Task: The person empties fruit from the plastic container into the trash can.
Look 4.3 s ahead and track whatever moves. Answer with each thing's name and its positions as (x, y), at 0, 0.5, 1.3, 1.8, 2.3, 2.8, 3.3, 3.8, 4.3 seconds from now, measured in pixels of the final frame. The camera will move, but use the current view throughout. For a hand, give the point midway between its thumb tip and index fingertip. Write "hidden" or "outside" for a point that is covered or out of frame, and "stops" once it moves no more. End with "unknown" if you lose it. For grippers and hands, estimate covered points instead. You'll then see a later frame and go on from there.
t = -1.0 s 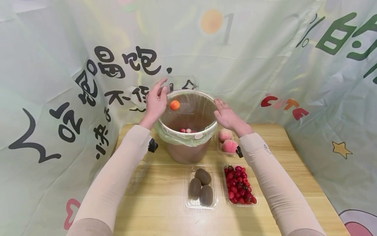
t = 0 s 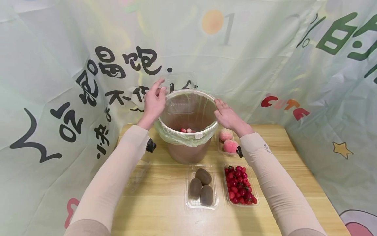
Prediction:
clear plastic container: (179, 94) (173, 93) (175, 107) (173, 115) (170, 132) (165, 149) (162, 165) (164, 175) (163, 180)
left hand: (167, 82) (161, 82) (161, 94) (159, 101) (157, 118) (154, 137) (152, 152) (155, 167) (157, 172)

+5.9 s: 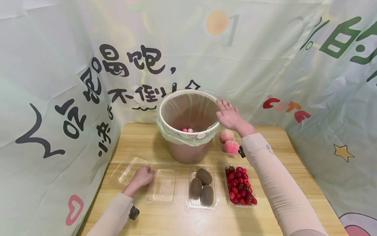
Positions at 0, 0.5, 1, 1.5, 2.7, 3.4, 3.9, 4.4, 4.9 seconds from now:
clear plastic kiwi container: (202, 187) (202, 187) (202, 187) (202, 187) (202, 187) (202, 185) (202, 178) (202, 172) (201, 167)
three brown kiwis: (202, 187) (202, 187) (202, 187) (202, 187) (203, 187) (203, 184) (203, 177) (202, 171) (202, 167)
left hand: (154, 170) (153, 164) (176, 166) (190, 171) (193, 180) (192, 178) (190, 171) (189, 165) (188, 160)

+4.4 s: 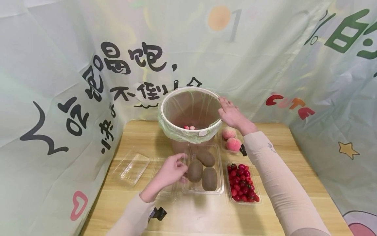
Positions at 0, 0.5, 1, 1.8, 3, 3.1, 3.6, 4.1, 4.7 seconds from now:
clear plastic kiwi container: (203, 170) (202, 165) (199, 155) (195, 132) (189, 103) (189, 101) (186, 98) (182, 98) (181, 97)
three brown kiwis: (203, 169) (203, 165) (200, 156) (196, 133) (189, 104) (188, 102) (186, 100) (182, 100) (181, 100)
left hand: (190, 163) (189, 158) (186, 147) (182, 127) (176, 99) (176, 97) (173, 93) (170, 92) (168, 93)

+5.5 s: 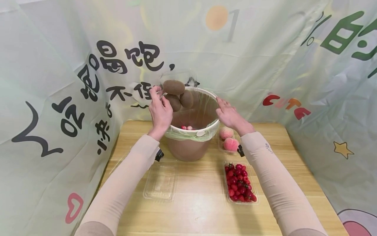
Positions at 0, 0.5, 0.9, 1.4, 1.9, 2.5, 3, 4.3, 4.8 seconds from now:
clear plastic kiwi container: (178, 94) (178, 93) (178, 90) (179, 90) (183, 94) (189, 101) (190, 107) (195, 138) (200, 161)
left hand: (165, 92) (166, 93) (164, 91) (165, 92) (168, 92) (174, 97) (175, 103) (181, 133) (186, 153)

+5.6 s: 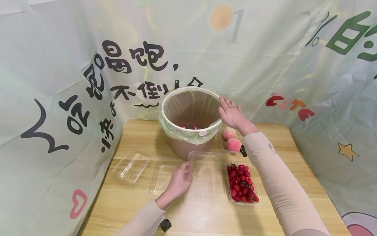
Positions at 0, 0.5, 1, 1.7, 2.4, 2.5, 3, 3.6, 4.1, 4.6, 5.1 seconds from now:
clear plastic kiwi container: (204, 177) (204, 183) (204, 186) stops
left hand: (194, 171) (194, 175) (193, 177) (182, 165) (168, 96) (172, 95) (177, 100) stops

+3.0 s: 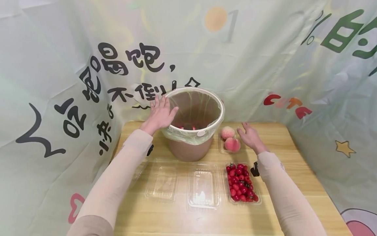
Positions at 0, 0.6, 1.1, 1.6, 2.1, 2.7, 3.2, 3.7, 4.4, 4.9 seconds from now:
clear container with two peaches: (230, 141) (230, 141) (229, 141) (229, 141) (230, 141) (233, 138) (235, 127) (237, 117) (239, 105) (236, 98)
right hand: (244, 124) (244, 133) (245, 137) (247, 140) (247, 141) (250, 138) (252, 127) (255, 116) (258, 103) (257, 94)

